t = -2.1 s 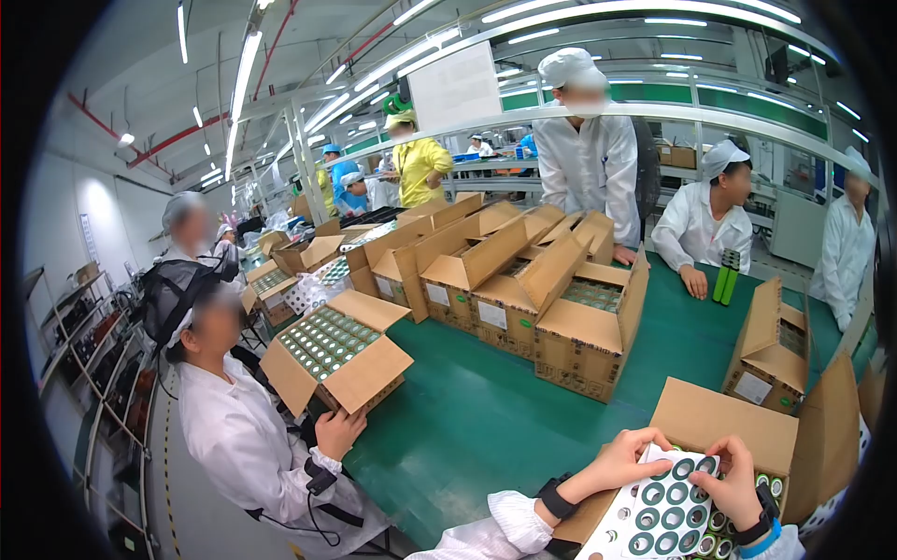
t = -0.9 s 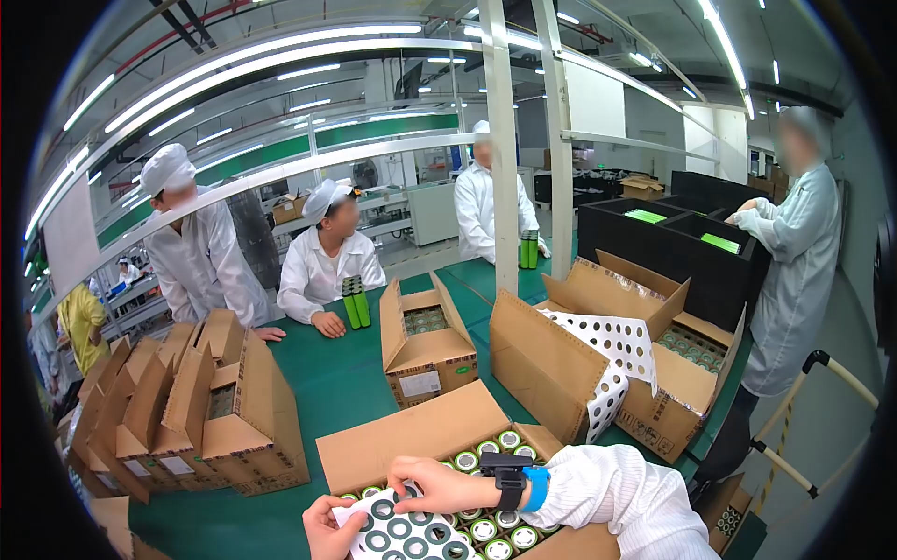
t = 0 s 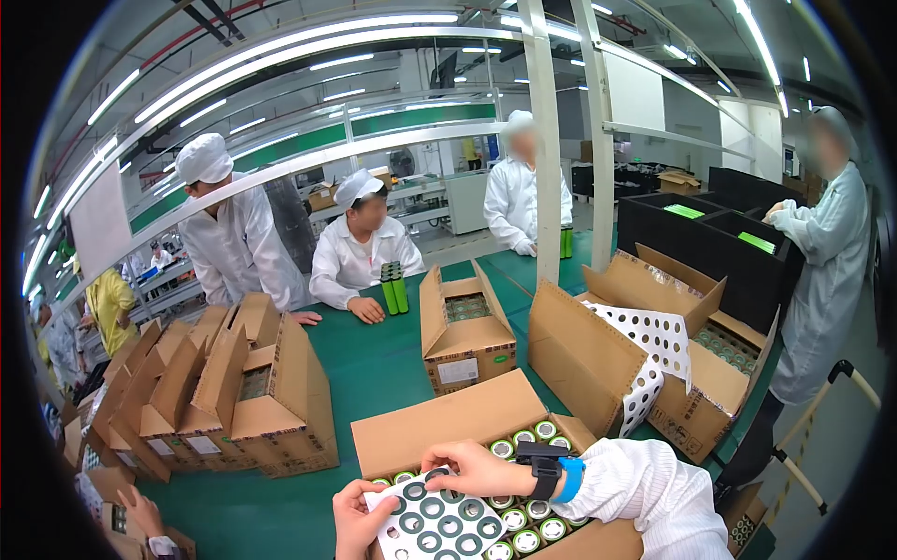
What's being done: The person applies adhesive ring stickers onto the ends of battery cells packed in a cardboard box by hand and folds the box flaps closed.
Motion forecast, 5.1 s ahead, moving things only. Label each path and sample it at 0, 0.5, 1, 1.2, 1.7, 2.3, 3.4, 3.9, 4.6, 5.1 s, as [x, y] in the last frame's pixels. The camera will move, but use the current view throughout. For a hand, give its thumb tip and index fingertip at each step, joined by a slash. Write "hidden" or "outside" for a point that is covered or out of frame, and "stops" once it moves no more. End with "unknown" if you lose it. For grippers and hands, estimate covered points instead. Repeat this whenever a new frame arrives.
right hand: [426, 488]/[426, 472] [425, 475]/[425, 467] [426, 473]/[426, 454] [432, 471]/[434, 457] [426, 466]/[433, 465] [431, 471]/[433, 464] [432, 474]/[437, 471] [430, 475]/[435, 471] [432, 473]/[439, 472] [428, 473]/[434, 467]

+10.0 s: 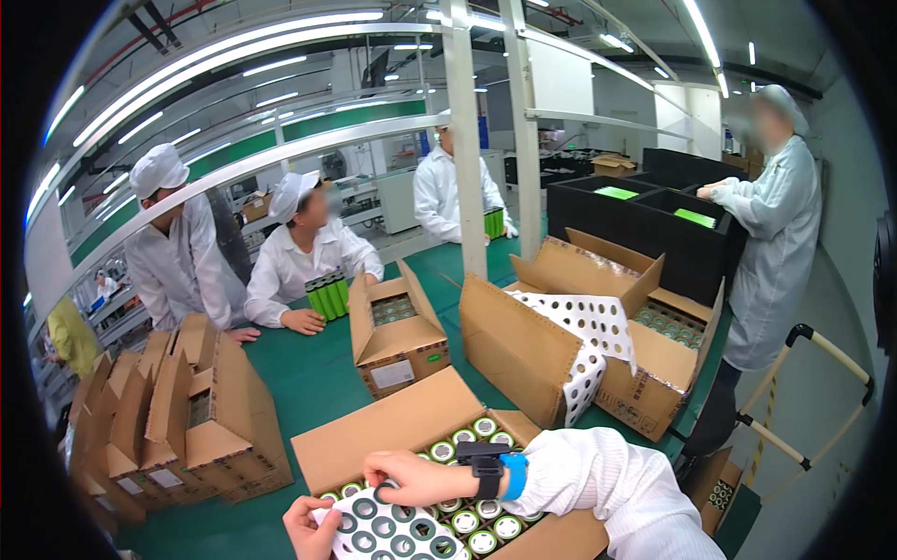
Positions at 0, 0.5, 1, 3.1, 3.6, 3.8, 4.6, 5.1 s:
white sheet of green ring stickers: [387, 533] [390, 536] [389, 533] hidden hidden hidden [384, 516] [386, 524]

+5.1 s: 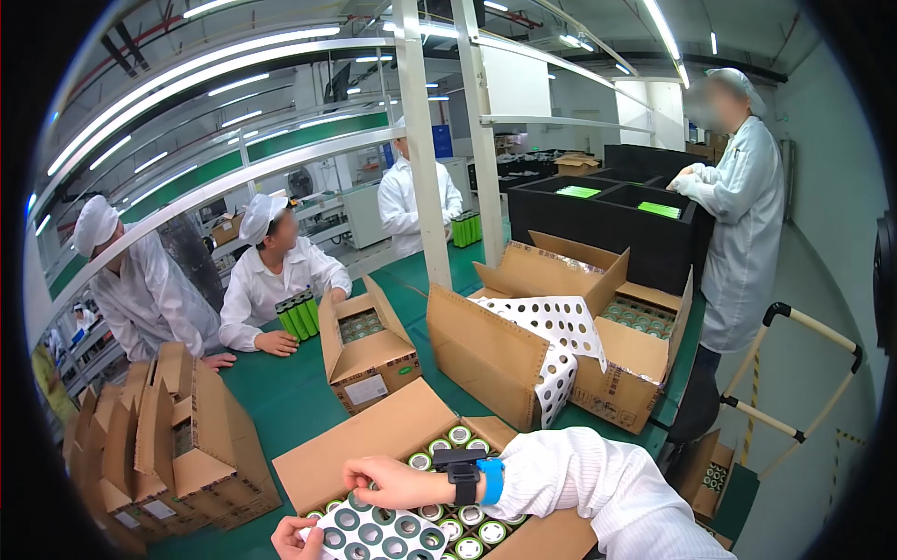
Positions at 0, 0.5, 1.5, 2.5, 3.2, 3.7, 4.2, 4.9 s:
dark green ring sticker: hidden hidden hidden hidden hidden [353, 488] [361, 425] [459, 431]
right hand: [360, 494]/[356, 486] [358, 494]/[356, 489] [361, 493]/[357, 488] [365, 491]/[359, 489] [361, 486]/[358, 483] [359, 478]/[356, 475] [372, 420]/[371, 417] [459, 418]/[459, 421]

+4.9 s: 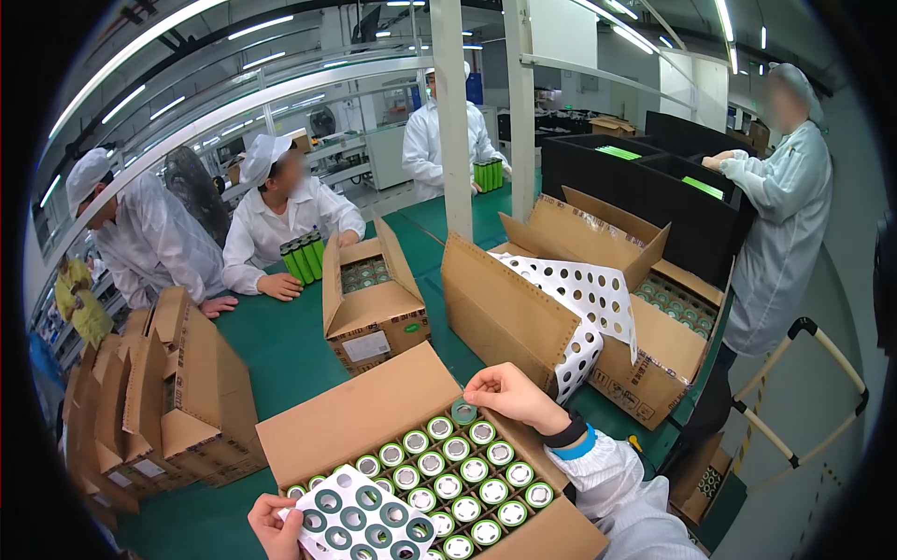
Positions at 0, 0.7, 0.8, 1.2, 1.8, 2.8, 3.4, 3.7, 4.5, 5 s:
right hand: [466, 396]/[465, 399] [467, 397]/[469, 400] [467, 398]/[469, 400] [466, 398]/[469, 401] [465, 398]/[469, 400] [467, 400]/[470, 401] [469, 403]/[471, 399] [469, 401]/[470, 399] [465, 407]/[468, 404] [474, 430]/[469, 407]

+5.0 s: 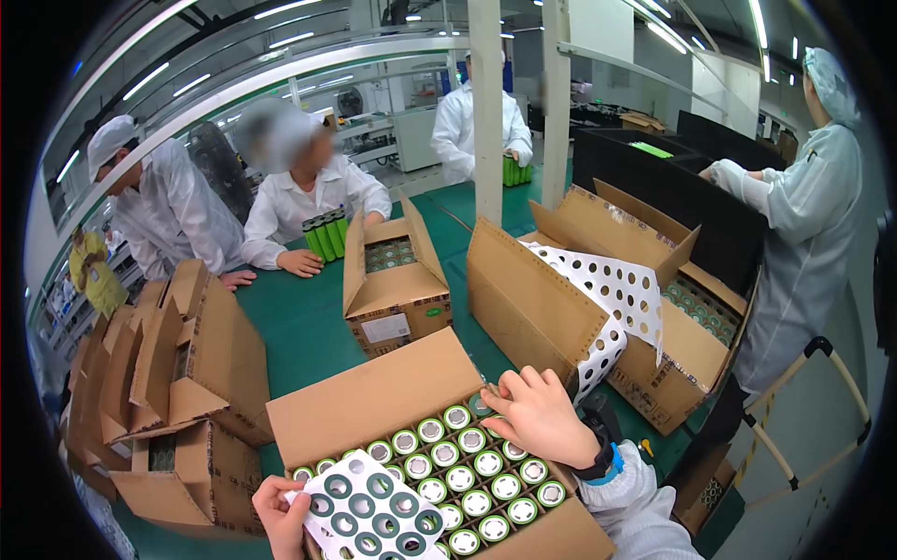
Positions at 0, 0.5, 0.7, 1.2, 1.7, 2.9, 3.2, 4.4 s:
white sheet of green ring stickers: [370, 514] [375, 531] [374, 537] [360, 552] [363, 558] [364, 522] stops
left hand: [303, 493]/[295, 489] [309, 494]/[305, 487] [305, 492]/[308, 489] [310, 495]/[313, 493] [315, 497]/[314, 495] [305, 494]/[302, 500] stops
right hand: [492, 422]/[490, 398] [489, 430]/[476, 412] [472, 433]/[464, 422] [346, 511]/[332, 491] [344, 511]/[341, 506] [499, 408]/[508, 414] stops

